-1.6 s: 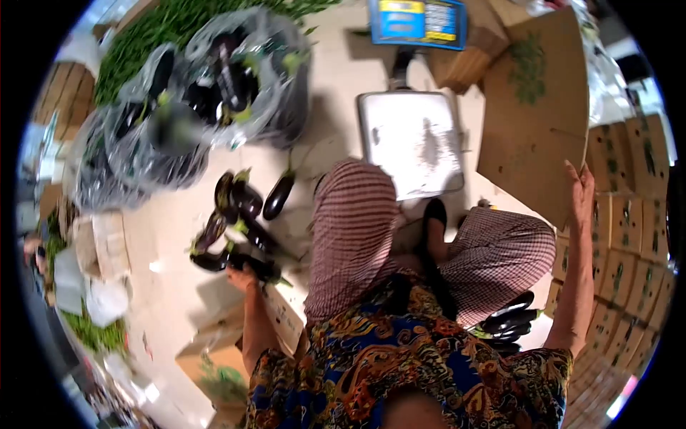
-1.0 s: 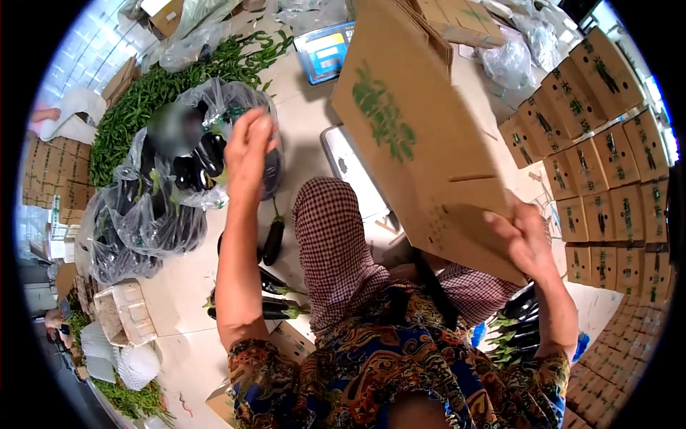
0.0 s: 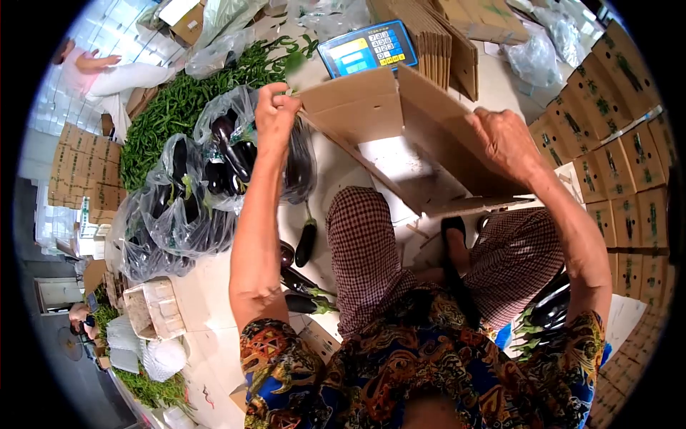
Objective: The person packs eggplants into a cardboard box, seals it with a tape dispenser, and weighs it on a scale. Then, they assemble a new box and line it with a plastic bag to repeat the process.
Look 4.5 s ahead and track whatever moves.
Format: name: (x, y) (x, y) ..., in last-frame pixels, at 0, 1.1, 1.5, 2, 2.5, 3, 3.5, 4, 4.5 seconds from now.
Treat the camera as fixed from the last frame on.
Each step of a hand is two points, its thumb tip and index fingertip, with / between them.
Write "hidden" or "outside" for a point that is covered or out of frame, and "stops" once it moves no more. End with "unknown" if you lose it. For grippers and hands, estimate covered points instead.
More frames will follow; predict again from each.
brown cardboard box: (413, 145) (444, 163) (442, 163) (441, 156) (428, 154) (431, 155) (442, 163) stops
left hand: (298, 100)/(289, 88) (402, 155)/(393, 159) (352, 123)/(373, 128) (388, 120)/(375, 106) (349, 120)/(357, 121) (390, 101)/(383, 98) (394, 98)/(389, 98) (390, 88)/(384, 91) (390, 89)/(385, 92)
right hand: (470, 114)/(477, 123) (514, 160)/(514, 153) (433, 174)/(413, 143) (479, 102)/(488, 79) (442, 178)/(447, 127) (441, 177)/(443, 132) (482, 136)/(487, 116) (522, 186)/(530, 177) (497, 228)/(507, 226)

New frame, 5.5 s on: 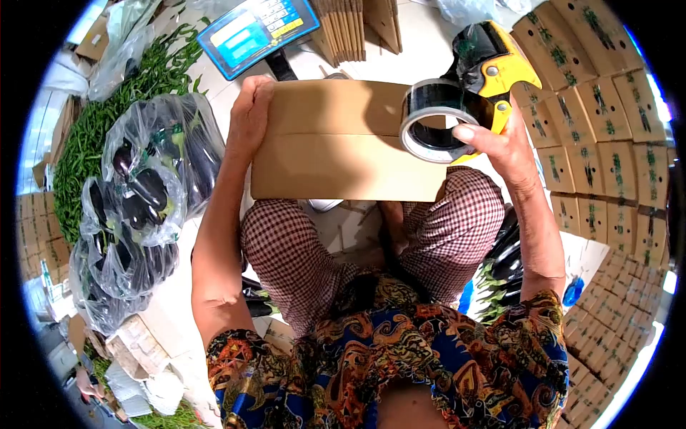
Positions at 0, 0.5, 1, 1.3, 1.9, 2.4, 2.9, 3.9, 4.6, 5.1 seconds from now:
brown cardboard box: (348, 139) (332, 145) (328, 150) (300, 158) (300, 158) (300, 158) (300, 158) (301, 154) (319, 155) (317, 152)
yellow tape dispenser: (472, 94) (338, 98) (310, 111) (312, 110) (291, 116) (300, 119) (286, 121) (281, 125) (282, 124) (309, 119)
left hand: (269, 83)/(272, 85) (269, 88)/(270, 86) (265, 87)/(266, 85) (245, 106)/(257, 103) (270, 115)/(281, 116) (197, 139)/(202, 139) (245, 133)/(253, 141) (272, 140)/(272, 143) (286, 130)/(289, 115) (289, 115)/(284, 86)
right hand: (457, 128)/(464, 76) (359, 138)/(367, 84) (347, 142)/(348, 92) (348, 146)/(347, 92) (336, 142)/(329, 93) (351, 142)/(342, 95) (336, 138)/(330, 97) (327, 139)/(323, 101) (327, 137)/(322, 102) (360, 129)/(350, 98)

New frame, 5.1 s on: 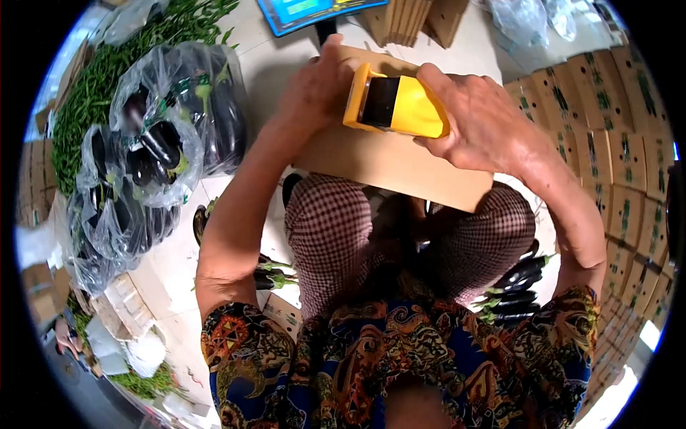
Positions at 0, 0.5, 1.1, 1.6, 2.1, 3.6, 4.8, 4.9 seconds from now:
brown cardboard box: (391, 139) (447, 142) (452, 138) (467, 145) (470, 131) (425, 161) (367, 129) (371, 116)
yellow tape dispenser: (397, 104) (546, 177) (510, 175) (509, 178) (481, 170) hidden hidden hidden
left hand: (347, 88)/(350, 56) (342, 61)/(334, 36) (331, 58)/(321, 35) (340, 58)/(326, 35) (334, 55)/(314, 36) (296, 61)/(288, 60) (304, 125)/(295, 114) (313, 122)/(306, 110)
right hand: (439, 127)/(437, 92) (521, 185)/(528, 162) (488, 184)/(497, 167) (499, 190)/(504, 177) (462, 174)/(469, 161) (403, 207)/(409, 192) (438, 106)/(423, 105) (437, 96)/(424, 92)

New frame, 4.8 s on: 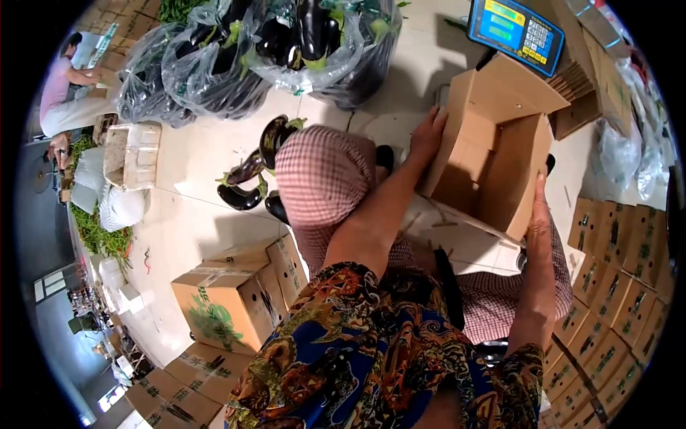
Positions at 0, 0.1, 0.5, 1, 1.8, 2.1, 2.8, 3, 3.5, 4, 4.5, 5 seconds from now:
brown cardboard box: (493, 156) (495, 149) (506, 151) (505, 142) (521, 156) (519, 148) (514, 137) (510, 151) (505, 158) (509, 158) (510, 160) (504, 157)
plump purple eggplant: (285, 137) (285, 137) (285, 137) (285, 137) (277, 144) (260, 138) stops
glossy dark eggplant: hidden hidden (278, 189) (270, 185) (271, 182) (251, 173) stops
left hand: (443, 117)/(437, 104) (450, 121)/(446, 108) (445, 110)/(433, 90) (298, 170)/(287, 155) (297, 167)/(293, 156) (284, 164)/(274, 153) (314, 229)/(309, 226) (283, 227)/(276, 219) (276, 262)/(263, 249) (243, 286)/(250, 266) (238, 273)/(245, 256) (266, 273)/(271, 253)
right hand: (541, 178)/(528, 171) (540, 171)/(530, 163) (541, 191)/(532, 183) (565, 192)/(575, 196) (554, 190)/(556, 192) (554, 191)/(555, 190) (556, 181)/(558, 171) (549, 181)/(549, 172) stops

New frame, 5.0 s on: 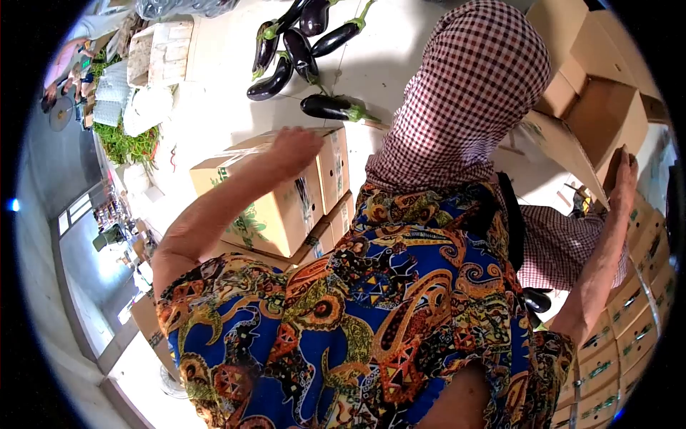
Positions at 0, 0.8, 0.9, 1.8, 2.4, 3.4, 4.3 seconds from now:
brown cardboard box: (592, 107) (589, 114) (590, 114) (590, 98) (609, 98) (620, 122) (621, 120)
left hand: (306, 162)/(316, 139) (346, 85)/(343, 74) (377, 84)/(372, 73) (484, 112)/(481, 101) (587, 73)/(579, 70) (584, 35)/(574, 34) (583, 35)/(577, 42)
right hand: (629, 158)/(626, 148) (625, 160)/(623, 157) (626, 157)/(622, 156) (636, 148)/(649, 148) (644, 134)/(655, 149) (644, 234)/(638, 230) (635, 149)/(628, 147)

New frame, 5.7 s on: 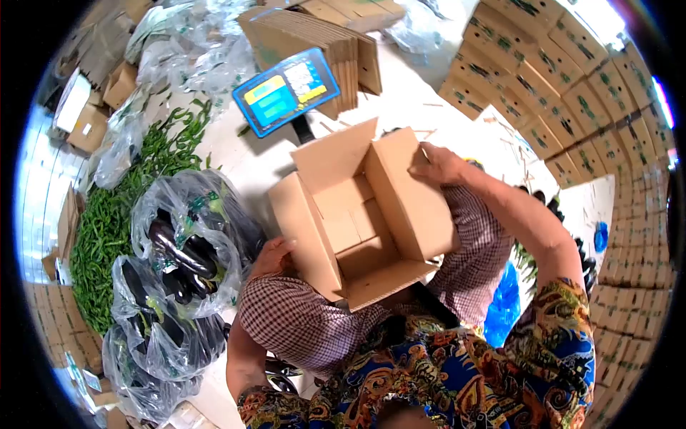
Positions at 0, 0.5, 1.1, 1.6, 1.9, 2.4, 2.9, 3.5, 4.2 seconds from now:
brown cardboard box: (362, 214) (377, 210) (411, 207) stops
blue plastic bag: hidden (519, 219) (494, 261) (505, 259) (508, 258) (508, 266) (520, 269) (539, 257) (474, 239)
left hand: (292, 239)/(300, 240) (295, 233)/(299, 236) (282, 233)/(281, 235) (344, 201)/(337, 189) (473, 267)/(479, 254) (494, 315)/(495, 308) (511, 281)/(492, 269) (494, 195)/(488, 193) (388, 195)/(378, 164)
right hand: (412, 172)/(419, 146) (404, 197)/(398, 192) (492, 269)/(497, 268) (502, 268)/(502, 268) (512, 268)/(512, 270) (507, 278)/(505, 275) (513, 276)/(513, 273) (491, 298)/(492, 296) (466, 153)/(460, 148)

